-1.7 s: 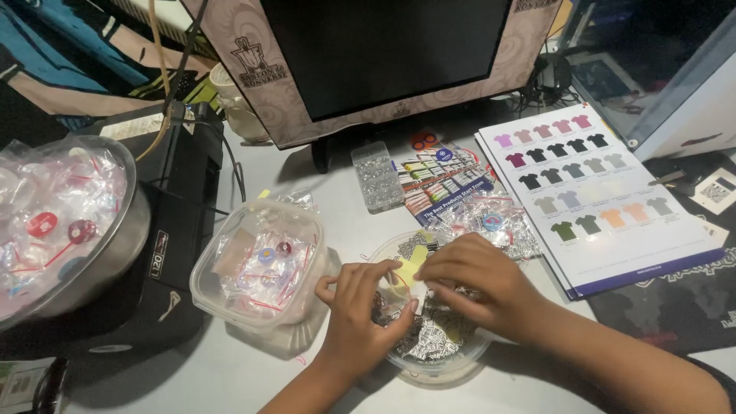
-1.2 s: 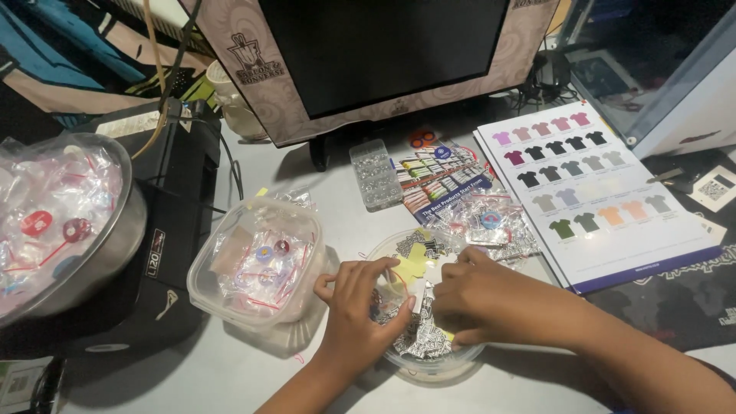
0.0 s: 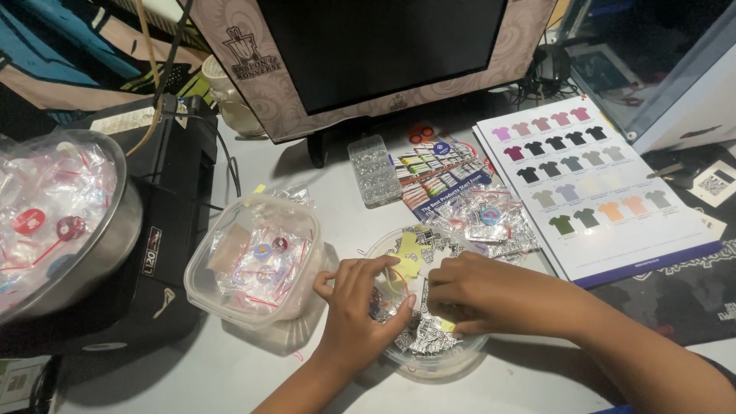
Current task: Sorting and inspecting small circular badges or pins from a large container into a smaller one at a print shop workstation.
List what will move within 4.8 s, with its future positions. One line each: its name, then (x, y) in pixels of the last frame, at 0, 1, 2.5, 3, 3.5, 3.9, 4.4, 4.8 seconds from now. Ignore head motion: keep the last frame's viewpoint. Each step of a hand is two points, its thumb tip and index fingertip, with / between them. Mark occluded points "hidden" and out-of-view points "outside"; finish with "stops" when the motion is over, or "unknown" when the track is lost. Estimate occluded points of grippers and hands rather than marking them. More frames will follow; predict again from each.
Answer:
left hand: (410, 300)/(396, 265) (412, 301)/(398, 268) (419, 309)/(410, 273) stops
right hand: (453, 328)/(457, 323) (433, 304)/(431, 308) (426, 269)/(419, 267) (471, 314)/(453, 312) (434, 313)/(460, 310) (445, 326)/(434, 317) (441, 324)/(470, 323) (442, 315)/(450, 318)

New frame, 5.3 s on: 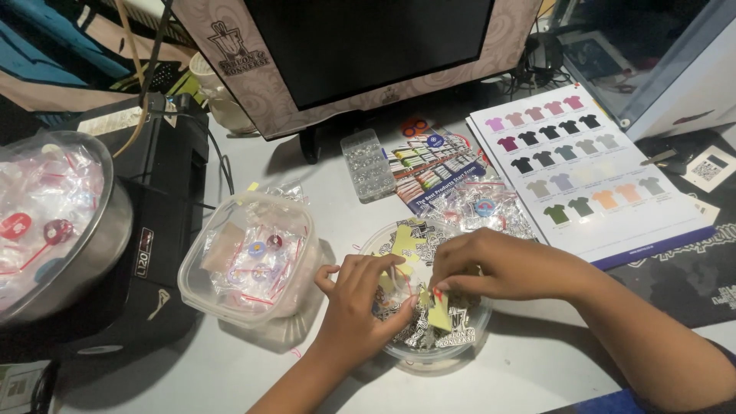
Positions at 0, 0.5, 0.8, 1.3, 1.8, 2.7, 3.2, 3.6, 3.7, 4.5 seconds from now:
right hand: (439, 289)/(432, 295) (433, 255)/(429, 252) (419, 267)/(411, 264) (417, 270)/(411, 261) (447, 295)/(485, 299) (455, 294)/(479, 297) (447, 300)/(466, 299) (452, 300)/(468, 303) (450, 295)/(472, 302) (446, 283)/(459, 288)

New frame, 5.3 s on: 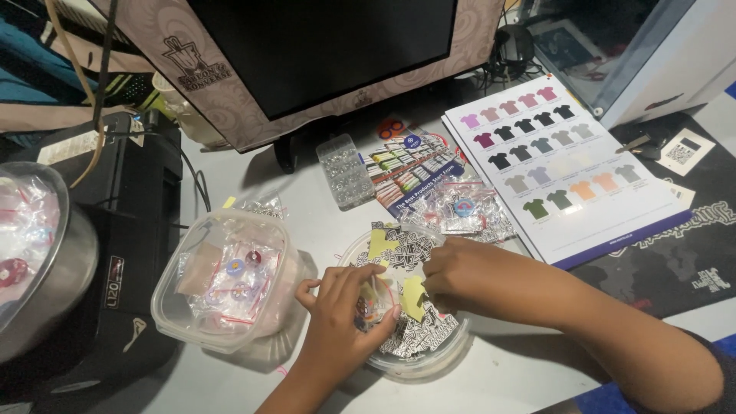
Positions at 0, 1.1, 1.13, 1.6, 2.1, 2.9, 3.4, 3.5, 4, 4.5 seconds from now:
small clear zip bag with round badges: (374, 304) (373, 302) (373, 302) (373, 303) (372, 301) (374, 300) (375, 313) (374, 314) (376, 310) (392, 271)
left hand: (395, 311)/(384, 275) (395, 311)/(383, 275) (395, 310)/(383, 275) (393, 311)/(383, 274) (392, 309)/(382, 274) (395, 311)/(385, 271) (400, 323)/(389, 281) (398, 323)/(388, 280) (400, 322)/(382, 281) (380, 303)/(374, 272)
right hand: (441, 304)/(458, 308) (435, 302)/(451, 306) (433, 301)/(449, 305) (444, 307)/(472, 310) (439, 297)/(458, 299) (411, 287)/(400, 271) (406, 319)/(386, 297) (411, 308)/(393, 288) (398, 323)/(389, 285) (414, 249)/(410, 257)

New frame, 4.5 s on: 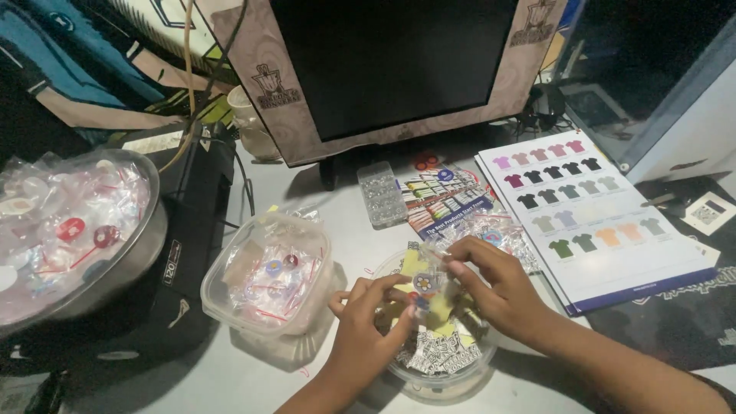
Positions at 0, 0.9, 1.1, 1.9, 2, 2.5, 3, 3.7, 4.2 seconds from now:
small clear zip bag with round badges: (427, 283) (429, 288) (424, 288) (416, 288) (416, 288) (418, 291) (420, 291) (408, 309) (384, 310)
left hand: (412, 312)/(410, 282) (415, 310)/(401, 280) (422, 315)/(406, 277) (412, 304)/(405, 314) (410, 307)/(409, 305) (410, 305)/(409, 302) (415, 314)/(385, 266) (417, 319)/(411, 281) (375, 307)/(401, 282)
right hand: (451, 264)/(445, 272) (448, 270)/(435, 264) (444, 274)/(434, 265) (440, 288)/(435, 276) (441, 285)/(436, 273) (442, 282)/(437, 272) (442, 284)/(439, 275) (443, 310)/(420, 285) (446, 291)/(448, 284)

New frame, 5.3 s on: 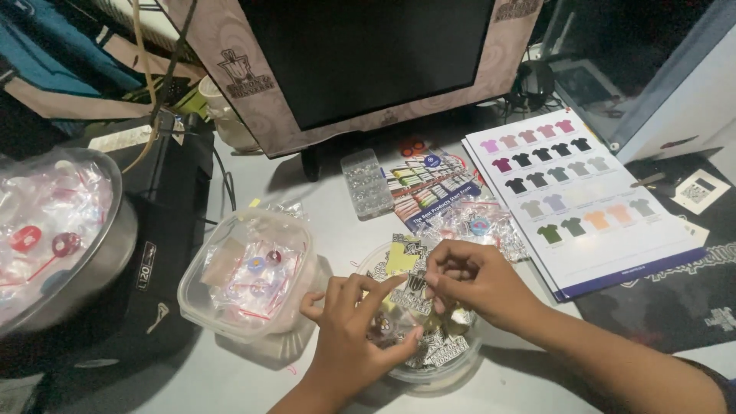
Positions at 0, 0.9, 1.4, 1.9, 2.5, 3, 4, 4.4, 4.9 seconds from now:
small clear zip bag with round badges: (397, 319) (402, 317) (398, 314) (402, 315) (405, 307) (406, 308) (412, 312) (420, 280) (411, 295)
left hand: (418, 331)/(406, 284) (417, 324)/(406, 283) (418, 322)/(401, 279) (420, 323)/(404, 286) (428, 328)/(401, 285) (407, 310)/(410, 299) (408, 313)/(404, 303) (399, 303)/(396, 287) (406, 319)/(403, 283)
right hand: (424, 282)/(430, 282) (421, 291)/(429, 289) (415, 297)/(421, 294) (412, 305)/(414, 300) (415, 300)/(413, 297) (427, 300)/(431, 297) (422, 312)/(430, 309) (443, 243)/(431, 248) (423, 288)/(416, 267)

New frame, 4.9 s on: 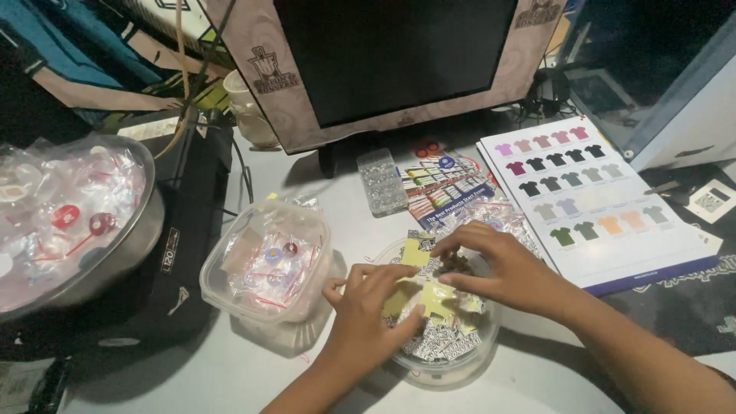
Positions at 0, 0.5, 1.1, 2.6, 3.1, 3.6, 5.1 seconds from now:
small clear zip bag with round badges: (430, 284) (433, 281) (483, 222) (488, 251) stops
small clear zip bag with round badges: hidden hidden hidden (277, 267) (268, 244) (354, 299) (417, 315)
left hand: (421, 311)/(419, 276) (419, 312)/(423, 300) (393, 281)/(409, 279) (279, 284)/(282, 261) (288, 245)/(261, 256) (362, 290)/(359, 300) (416, 312)/(426, 301)
right hand: (439, 281)/(433, 261) (448, 257)/(444, 256) (498, 205)/(490, 204) (469, 234)/(470, 217) (472, 233)/(472, 217) (471, 263)/(469, 244) (436, 301)/(430, 294)

